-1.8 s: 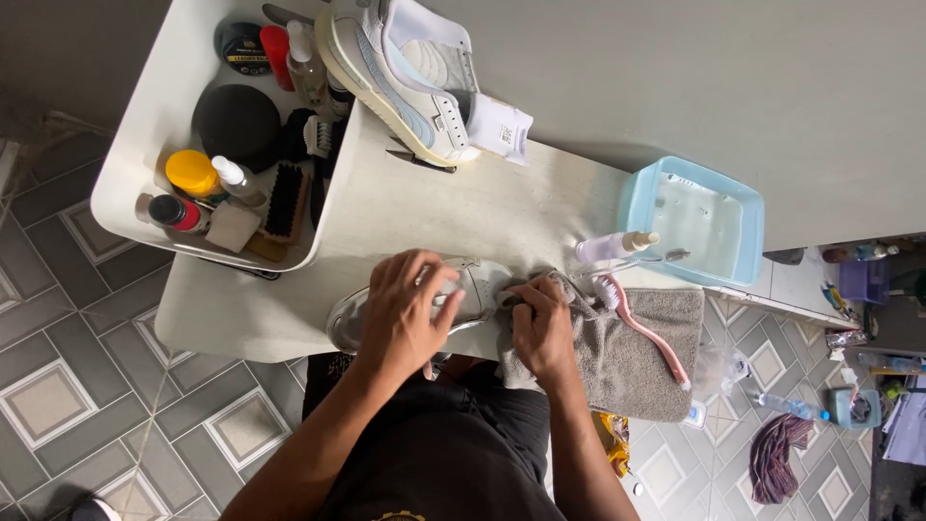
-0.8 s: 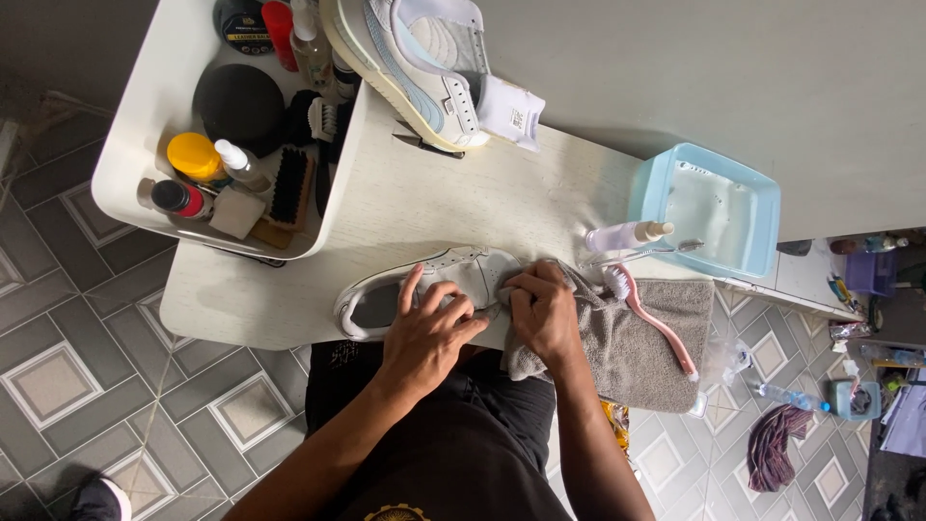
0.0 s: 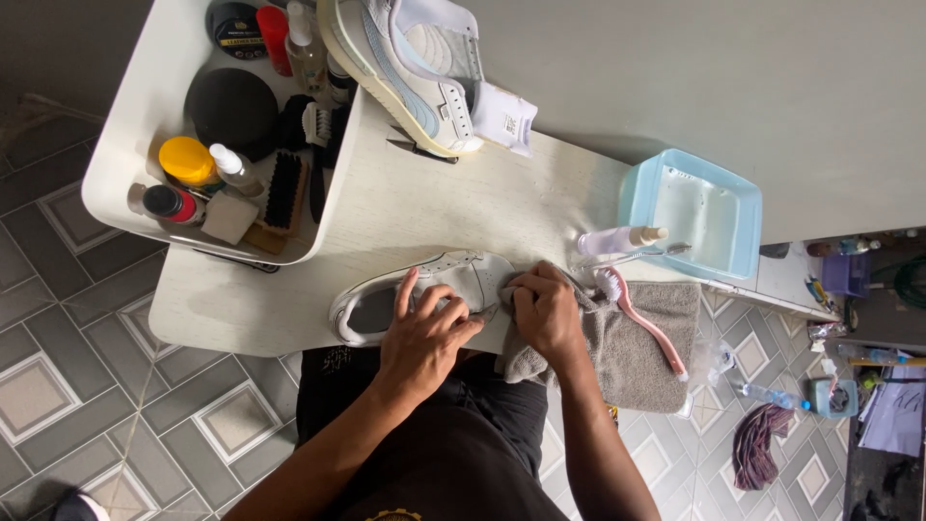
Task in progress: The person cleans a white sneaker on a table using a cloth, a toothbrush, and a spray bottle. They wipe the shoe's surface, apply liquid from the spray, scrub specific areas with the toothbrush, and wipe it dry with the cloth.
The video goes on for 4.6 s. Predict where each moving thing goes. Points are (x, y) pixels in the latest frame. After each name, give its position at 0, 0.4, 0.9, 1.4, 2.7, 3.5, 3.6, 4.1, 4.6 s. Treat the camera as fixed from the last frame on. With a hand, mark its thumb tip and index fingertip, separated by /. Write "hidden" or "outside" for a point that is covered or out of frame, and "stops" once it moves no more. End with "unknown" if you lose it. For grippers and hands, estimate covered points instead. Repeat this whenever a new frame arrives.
white sneaker: (424, 297) (422, 295) (422, 296) (422, 295) (459, 279) (460, 290) (478, 276) (469, 290) (473, 266)
gray towel: (611, 340) (598, 336) (605, 341) (613, 350) (613, 353) (629, 351) (610, 348) (624, 348) (631, 351)
left hand: (467, 324)/(474, 327) (466, 324)/(462, 333) (466, 322)/(474, 319) (471, 331)/(481, 307) (421, 317)/(410, 283) (405, 320)/(413, 281) (411, 325)/(423, 276) (420, 318)/(426, 279) (426, 293)/(412, 245)
right hand: (520, 290)/(505, 291) (481, 305)/(468, 282) (506, 306)/(504, 273) (489, 374)/(468, 357) (452, 363)/(450, 330) (499, 306)/(491, 274) (437, 362)/(424, 327) (500, 308)/(501, 270) (536, 321)/(528, 282)

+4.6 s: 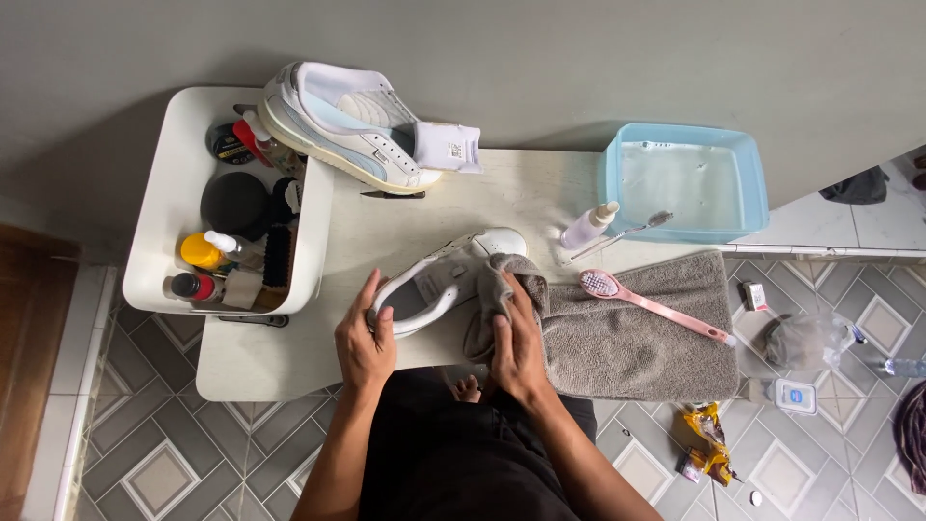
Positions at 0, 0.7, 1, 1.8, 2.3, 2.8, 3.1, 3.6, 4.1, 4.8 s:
gray towel: (608, 327) (608, 333) (609, 332) (590, 336) (584, 343) (577, 344) (611, 342) (598, 345) (587, 350) (600, 341)
pink scrub brush: (654, 305) (654, 305) (654, 305) (660, 278) (633, 169) (638, 179) stops
left hand: (387, 311)/(375, 272) (513, 353)/(501, 356) (514, 363)/(469, 381) (484, 379)/(460, 399) (487, 386)/(492, 366) (514, 379)/(513, 331) (536, 352)/(557, 361) (512, 332)/(534, 335) (512, 325)/(524, 349) (490, 329)/(501, 334)
right hand: (500, 316)/(493, 283) (531, 370)/(505, 332) (544, 357)/(545, 327) (670, 301)/(671, 291) (658, 181)/(640, 170) (610, 286)/(655, 242) (510, 362)/(534, 296) (518, 394)/(544, 305) (568, 413)/(518, 326) (537, 416)/(498, 346)

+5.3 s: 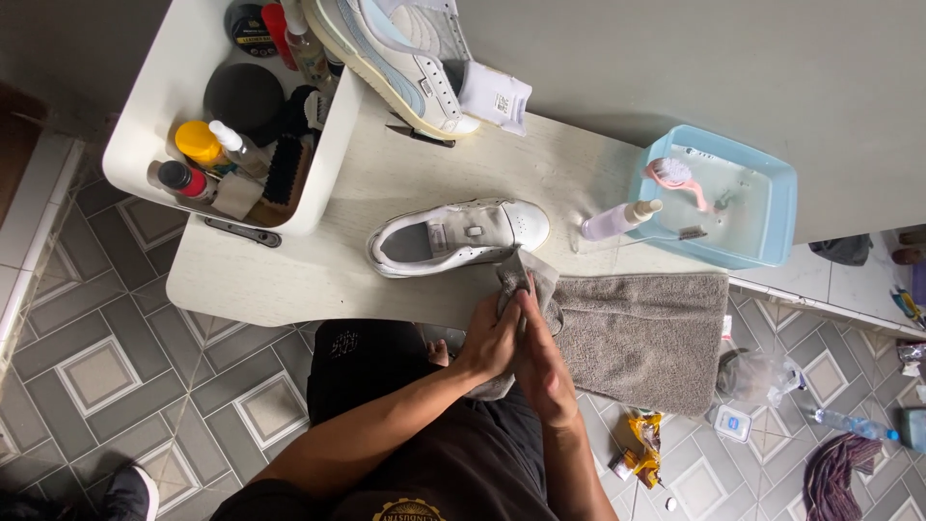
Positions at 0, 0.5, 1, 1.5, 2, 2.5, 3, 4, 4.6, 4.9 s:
white sneaker: (457, 236) (457, 236) (457, 236) (457, 236) (457, 236) (480, 256) (499, 266) (456, 274) (466, 264) (484, 278)
gray towel: (611, 333) (613, 330) (632, 330) (626, 329) (625, 331) (622, 334) (620, 335) (616, 332) (586, 324) (613, 321)
left hand: (526, 291)/(527, 319) (519, 297)/(528, 327) (542, 360)/(549, 356) (531, 369)/(520, 333) (399, 293)/(406, 254) (449, 289)/(445, 276) (463, 293)/(490, 244) (390, 340)/(420, 315) (423, 322)/(415, 330) (459, 337)/(431, 346)
right hand: (556, 385)/(519, 296) (533, 349)/(521, 300) (555, 321)/(550, 315) (521, 337)/(539, 300) (549, 320)/(542, 296) (546, 319)/(540, 295) (544, 318)/(539, 296) (543, 319)/(536, 299) (475, 294)/(469, 286) (535, 261)/(532, 235)

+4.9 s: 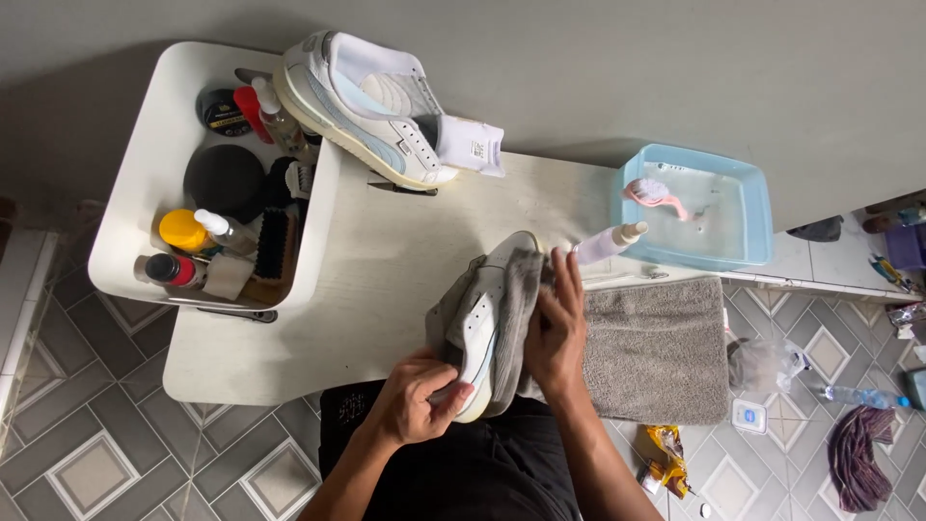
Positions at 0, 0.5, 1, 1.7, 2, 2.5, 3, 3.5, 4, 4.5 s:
white sneaker: (485, 321) (459, 325) (465, 329) (463, 342) stops
gray towel: (619, 347) (622, 345) (622, 340) (621, 333) (622, 336) (628, 338) (634, 334) stops
left hand: (470, 388)/(443, 401) (433, 358)/(416, 323) (447, 312)/(448, 303) (434, 357)/(434, 339) (437, 343)/(440, 329) (501, 316)/(507, 279) (504, 314)/(507, 284) (510, 313)/(510, 283) (506, 308)/(510, 284) (511, 314)/(511, 282)
right hand: (532, 297)/(525, 272) (542, 375)/(521, 360) (541, 369)/(520, 360) (522, 347)/(505, 343) (520, 344)/(519, 367) (509, 339)/(515, 370) (511, 335)/(508, 363) stops

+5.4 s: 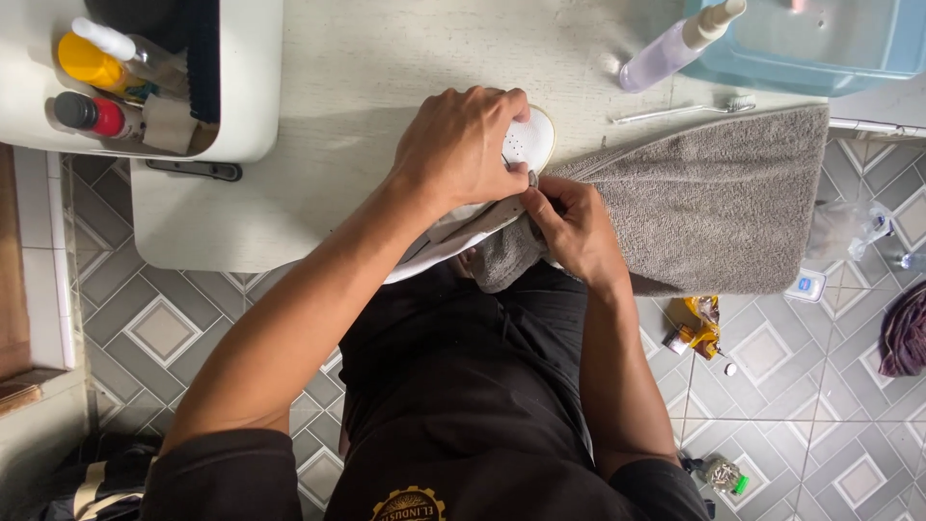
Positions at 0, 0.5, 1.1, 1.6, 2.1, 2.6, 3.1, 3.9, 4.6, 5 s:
white sneaker: (466, 200) (466, 199) (463, 196) (469, 195) (465, 192) (451, 192) stops
gray towel: (673, 205) (679, 204) (687, 203) (685, 215) (690, 204) (698, 194) (671, 176) stops
left hand: (524, 166)/(519, 113) (523, 162)/(517, 115) (520, 159)/(520, 109) (528, 166)/(521, 124) (524, 160)/(520, 118) (507, 117)/(558, 102) (495, 106)/(537, 99) stops
right hand: (524, 187)/(545, 223) (524, 189)/(547, 222) (528, 188)/(540, 219) (528, 191)/(535, 220) (530, 186)/(533, 214) (529, 185)/(541, 183) (525, 186)/(514, 175) (530, 186)/(525, 160) (569, 156)/(571, 138) (688, 121)/(712, 90)

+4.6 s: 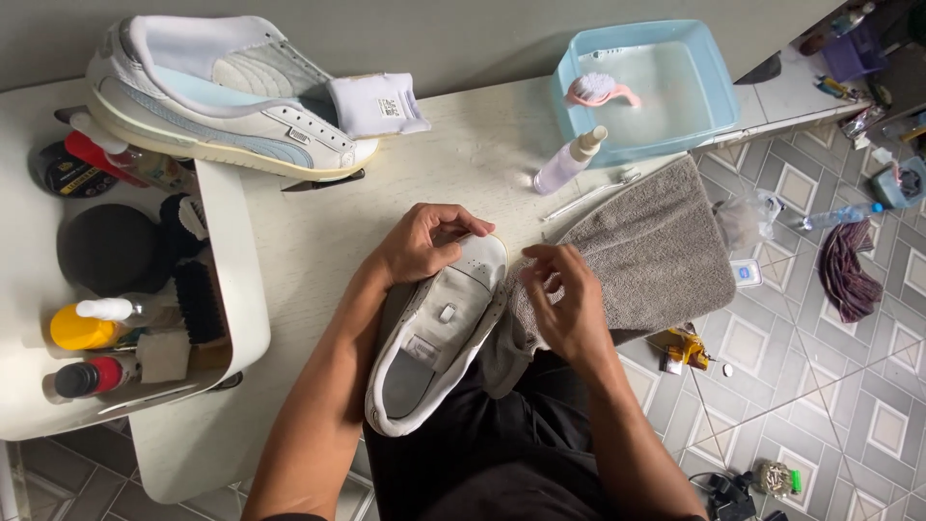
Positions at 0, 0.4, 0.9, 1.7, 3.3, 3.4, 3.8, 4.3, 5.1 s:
small clear spray bottle with white nozzle: (126, 310) (126, 310) (126, 310) (126, 310) (126, 310) (126, 310) (126, 310) (121, 290) (600, 295)
left hand: (457, 251)/(486, 236) (460, 249)/(483, 233) (458, 236)/(473, 215) (460, 237)/(461, 245) (442, 206)/(450, 217) (445, 207)/(453, 219) (459, 218)/(466, 212) (466, 207)/(467, 208) (457, 210)/(459, 220)
right hand: (529, 270)/(525, 255) (607, 218)/(613, 192) (568, 264)/(570, 245) (582, 261)/(574, 247) unknown

